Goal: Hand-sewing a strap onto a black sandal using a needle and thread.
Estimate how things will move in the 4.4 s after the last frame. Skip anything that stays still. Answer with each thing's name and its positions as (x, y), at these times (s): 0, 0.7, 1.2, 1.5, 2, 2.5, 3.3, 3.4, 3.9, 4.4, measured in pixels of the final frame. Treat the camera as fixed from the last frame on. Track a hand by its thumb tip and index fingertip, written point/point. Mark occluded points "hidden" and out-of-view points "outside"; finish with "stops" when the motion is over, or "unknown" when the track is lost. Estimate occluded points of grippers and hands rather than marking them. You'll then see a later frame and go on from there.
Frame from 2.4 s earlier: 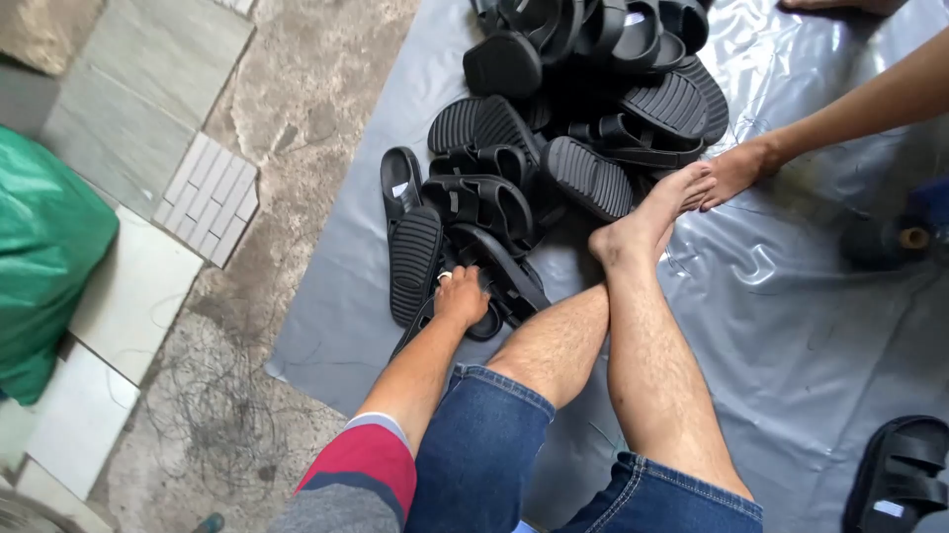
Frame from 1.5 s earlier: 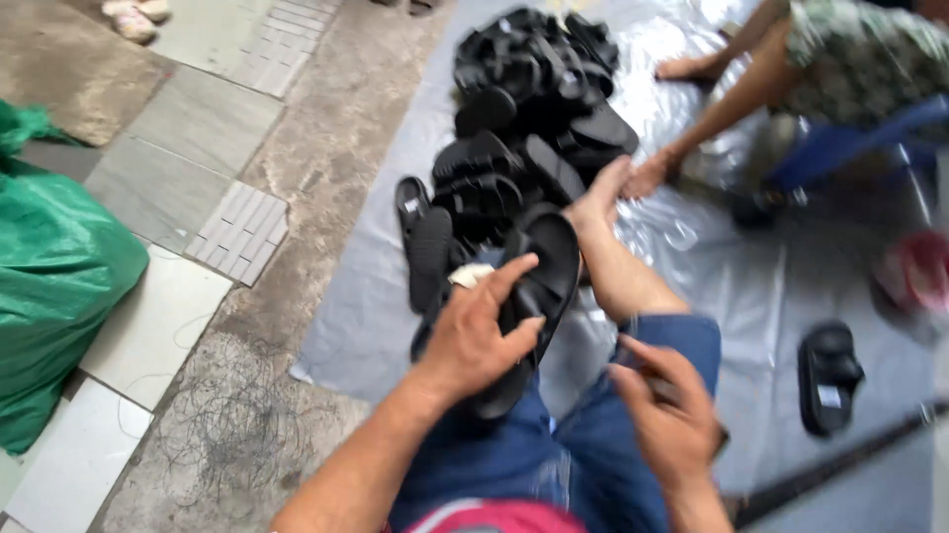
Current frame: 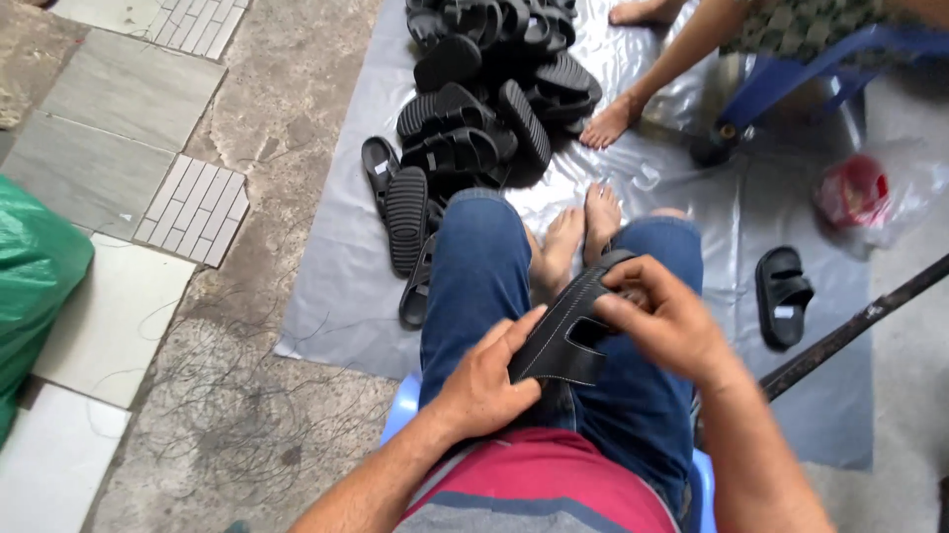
black sandal: (571, 326) (581, 308) (585, 310) (595, 302) (590, 308) (598, 306) (601, 303) (602, 304) (602, 296) (607, 287)
wooden-handled sewing awl: hidden hidden (646, 333) (654, 325) (640, 357) (625, 392) hidden hidden hidden hidden
left hand: (537, 382)/(547, 306) (596, 362)/(586, 290) (596, 390)/(601, 322) (613, 377)/(609, 309) (573, 385)/(585, 315) (596, 413)/(596, 329) (601, 407)/(608, 327) (603, 407)/(609, 327) (611, 400)/(616, 324) (616, 386)/(619, 306)
right hand: (605, 305)/(612, 286) (621, 327)/(621, 308) (622, 332)/(622, 321) (630, 323)/(631, 313) (670, 326)/(653, 299) (642, 412)/(611, 383) (660, 407)/(616, 374) (661, 408)/(616, 374) (652, 402)/(621, 369) (645, 373)/(629, 354)

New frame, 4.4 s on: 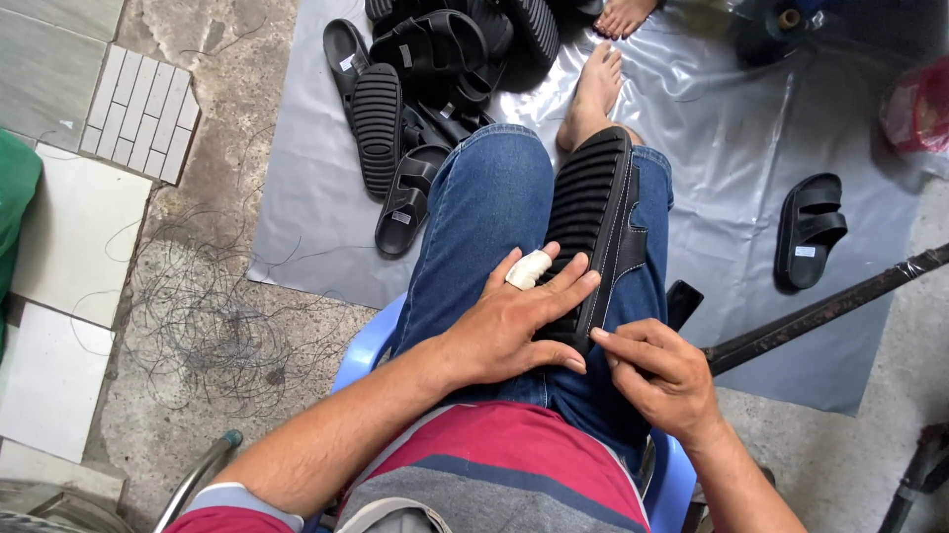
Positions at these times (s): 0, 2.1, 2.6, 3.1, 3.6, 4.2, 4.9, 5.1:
wooden-handled sewing awl: hidden hidden hidden hidden (564, 358) (611, 371) stops
length of thin thread: hidden hidden hidden (140, 231) (535, 360) (513, 339) (577, 298) (571, 310)
left hand: (578, 367)/(593, 277) (348, 274)/(348, 268) (343, 269)/(350, 271) (117, 259)/(115, 245) (503, 334)/(514, 326) (35, 256)/(24, 243) (495, 292)/(512, 290) (518, 327)/(538, 267)
right hand: (614, 354)/(596, 335) (478, 24)/(491, 59) (479, 16)/(538, 49) (602, 129)/(613, 120) (588, 406)/(559, 389) (860, 399)/(858, 440) (650, 329)/(640, 322) (614, 323)/(601, 322)

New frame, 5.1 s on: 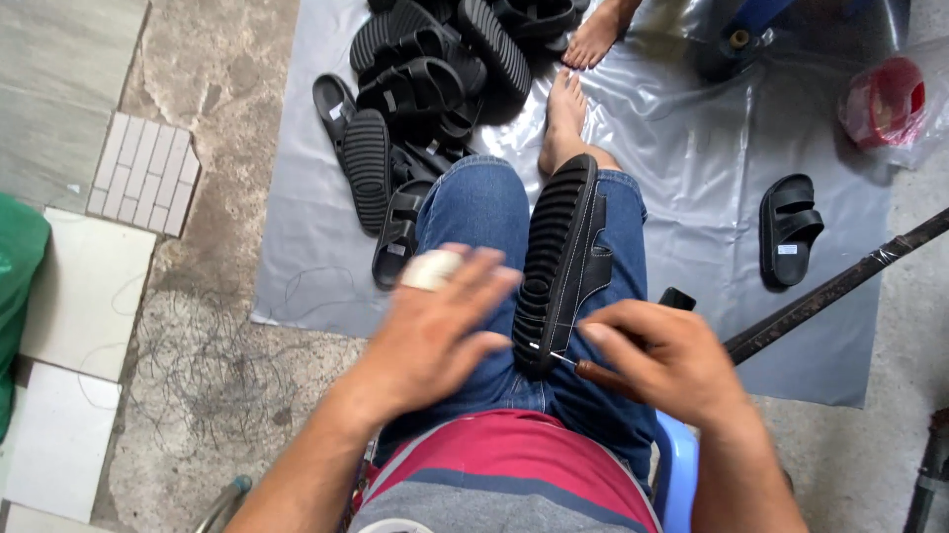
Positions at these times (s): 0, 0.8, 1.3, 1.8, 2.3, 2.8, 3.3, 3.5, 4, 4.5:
wooden-handled sewing awl: (593, 372) (570, 372) (572, 365) (575, 356) (582, 364) hidden hidden hidden hidden hidden
length of thin thread: (549, 320) hidden hidden (549, 349) (563, 348) (536, 344) (536, 347) (557, 344) (600, 339) (573, 353)
left hand: (501, 339)/(514, 282) (495, 331)/(502, 290) (537, 417)/(518, 423) (528, 363)/(536, 308) (541, 378)/(547, 367) (523, 354)/(525, 325) (529, 360)/(535, 322) (529, 366)/(557, 333) (504, 347)/(520, 307) (566, 384)/(556, 287)
right hand: (589, 328)/(578, 329) (563, 396)/(556, 354) (552, 382)/(526, 325) (583, 356)/(576, 353) (581, 335)/(576, 342) (572, 382)/(556, 340) (573, 380)/(556, 338) (582, 386)/(555, 342) (746, 354)/(761, 318) (596, 359)/(590, 346)

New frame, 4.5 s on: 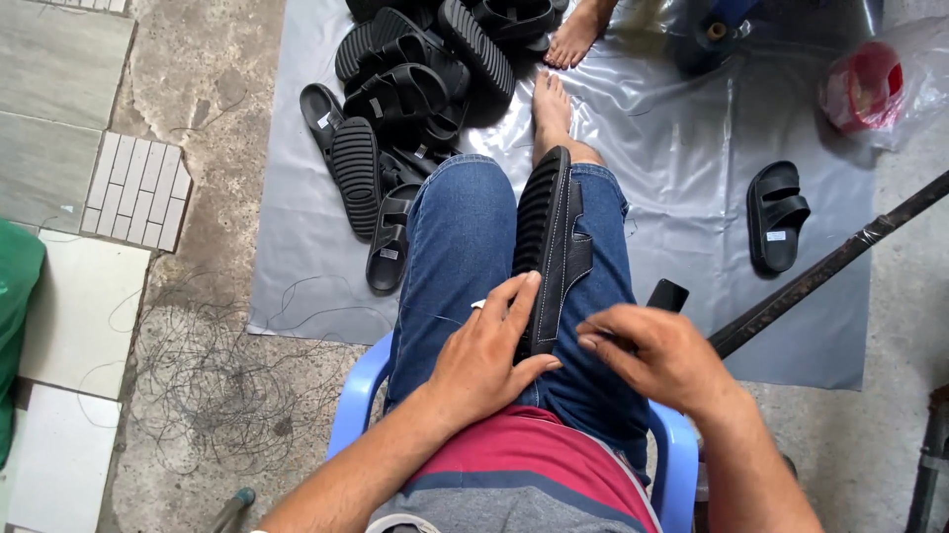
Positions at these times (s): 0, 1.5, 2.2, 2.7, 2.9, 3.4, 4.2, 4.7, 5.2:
length of thin thread: (560, 339) (565, 308) (555, 342) (556, 349) (556, 350) (555, 347) (548, 337) (512, 343) (529, 327)
left hand: (555, 369)/(540, 274) (537, 367)/(534, 290) (533, 363)/(535, 292) (535, 361)/(538, 296) (534, 360)/(538, 295) (540, 360)/(543, 296) (547, 357)/(545, 290) (472, 358)/(478, 353) (521, 330)/(527, 308)
right hand: (583, 343)/(576, 331) (590, 334)/(578, 295) (585, 357)/(564, 325) (589, 348)/(556, 334) (593, 351)/(555, 335) (597, 359)/(558, 334) (571, 343)/(555, 327) (580, 350)/(557, 327) (568, 350)/(555, 332)

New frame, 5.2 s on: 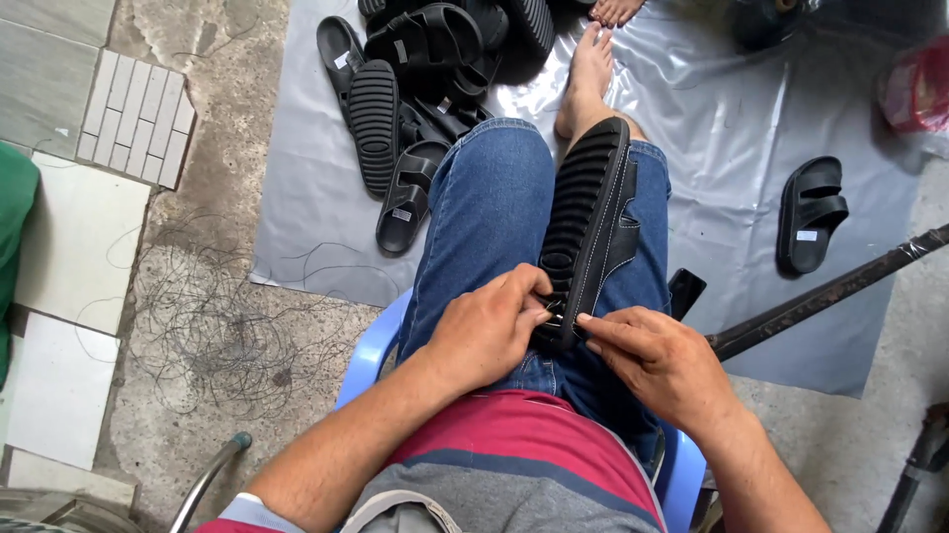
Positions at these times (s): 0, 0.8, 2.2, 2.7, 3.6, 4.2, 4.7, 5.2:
wooden-handled sewing awl: hidden (598, 334) hidden (580, 322) hidden hidden hidden hidden
length of thin thread: (555, 314) (578, 333) (560, 316) (555, 317) (595, 325) (579, 332) (578, 333) (586, 341)
left hand: (546, 316)/(555, 294) (490, 332)/(518, 294) (560, 349)/(575, 273) (528, 369)/(540, 367) (573, 345)/(589, 309) (564, 349)/(569, 340) (555, 350)/(559, 347) (560, 351)/(559, 344)
right hand: (593, 342)/(582, 321) (633, 361)/(598, 326) (595, 335)/(584, 318) (593, 343)/(582, 322) (678, 356)/(637, 315) (595, 337)/(594, 341) (704, 356)/(694, 332) (633, 344)/(628, 316)

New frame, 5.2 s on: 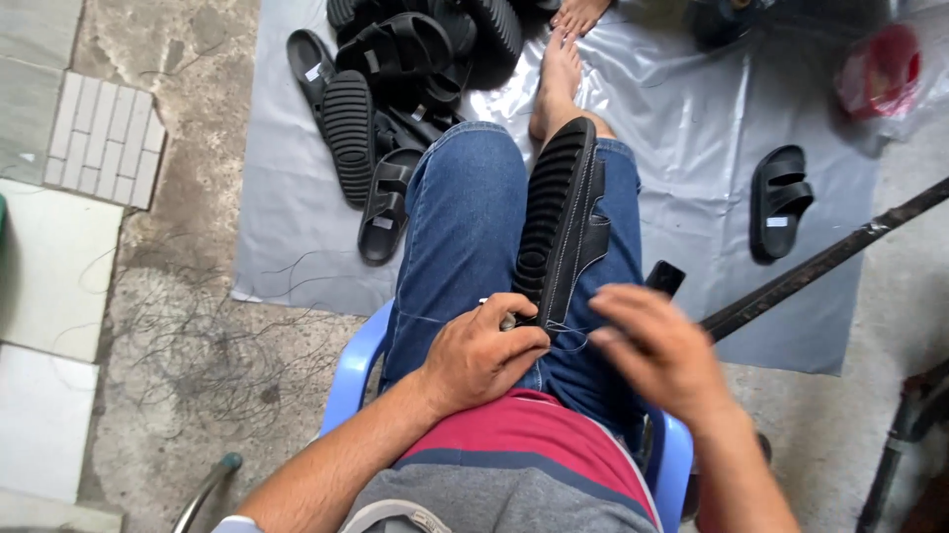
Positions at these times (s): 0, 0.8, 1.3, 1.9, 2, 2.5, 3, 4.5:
wooden-handled sewing awl: hidden (635, 329) (594, 271) (613, 273) (620, 274) (622, 296) hidden hidden
length of thin thread: (568, 336) (560, 335) (554, 316) (560, 310) (557, 308) (551, 312) (500, 307) (537, 312)
left hand: (543, 348)/(541, 340) (538, 344)/(543, 308) (536, 343)/(537, 299) (494, 366)/(501, 370) (523, 360)/(533, 303) (517, 308)/(535, 281) (420, 265)/(409, 221) (555, 338)/(555, 259)
right hand: (613, 336)/(606, 309) (592, 334)/(586, 323) (562, 272)/(563, 261) (575, 265)/(577, 260) (581, 272)/(581, 261) (581, 286)/(574, 274) (662, 332)/(634, 297) (597, 323)/(569, 307)

